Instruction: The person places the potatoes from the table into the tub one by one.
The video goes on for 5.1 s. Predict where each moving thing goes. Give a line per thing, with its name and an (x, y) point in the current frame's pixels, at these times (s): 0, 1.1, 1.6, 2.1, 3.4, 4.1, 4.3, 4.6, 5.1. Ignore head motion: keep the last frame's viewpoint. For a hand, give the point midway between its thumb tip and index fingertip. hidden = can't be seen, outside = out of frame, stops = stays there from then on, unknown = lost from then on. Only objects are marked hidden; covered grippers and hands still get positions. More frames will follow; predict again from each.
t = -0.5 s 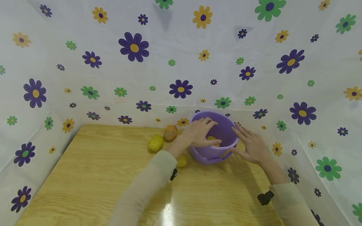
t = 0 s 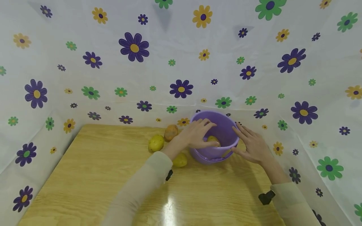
left hand: (217, 134) (213, 142) (208, 148) (201, 151) (186, 159) stops

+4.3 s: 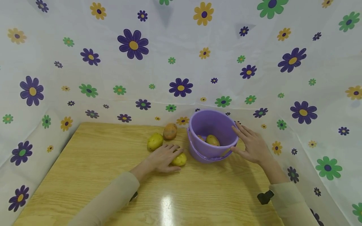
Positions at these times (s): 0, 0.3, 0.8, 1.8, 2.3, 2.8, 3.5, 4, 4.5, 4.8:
yellow potato: (179, 159) (179, 160) (179, 160) (178, 163) (179, 163) (180, 162) (185, 160) (192, 162) (200, 159) (207, 156)
left hand: (183, 157) (184, 158) (183, 158) (183, 162) (183, 161) (184, 160) (189, 159) (195, 161) (202, 159) (210, 155)

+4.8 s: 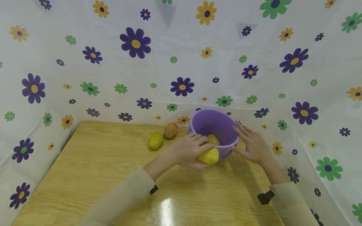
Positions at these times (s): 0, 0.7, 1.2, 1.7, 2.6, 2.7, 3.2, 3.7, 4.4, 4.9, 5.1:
yellow potato: (208, 155) (213, 140) (215, 134) (214, 131) (209, 136) stops
left hand: (211, 154) (215, 140) (218, 135) (217, 132) (217, 128) (217, 128) (216, 129) (211, 129) (201, 131) (189, 131) (183, 132)

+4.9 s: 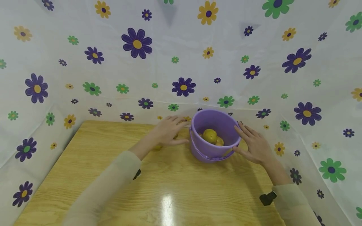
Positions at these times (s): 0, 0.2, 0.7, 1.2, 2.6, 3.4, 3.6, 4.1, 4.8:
left hand: (190, 131) (185, 132) (175, 135) (170, 137) (168, 140) (166, 141) (165, 142) (163, 143) (164, 145)

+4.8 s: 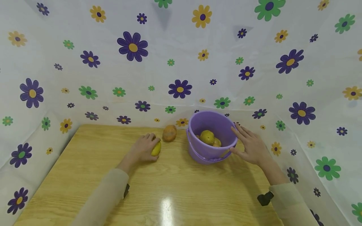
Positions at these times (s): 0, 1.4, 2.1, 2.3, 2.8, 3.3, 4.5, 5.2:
yellow potato: (156, 148) (165, 144) (172, 138) (174, 135) (184, 131) (193, 129) (202, 127) (204, 127)
left hand: (161, 147) (170, 141) (177, 134) (179, 132) (190, 129) (198, 127) (207, 126) (209, 127)

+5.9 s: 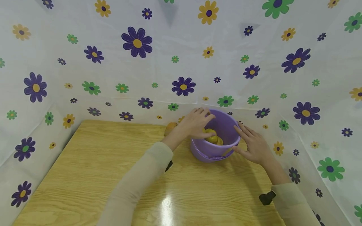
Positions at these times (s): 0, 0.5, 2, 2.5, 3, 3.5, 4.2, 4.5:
left hand: (215, 125) (210, 126) (185, 126) (182, 128) (180, 129) (181, 131) (179, 134) (179, 135)

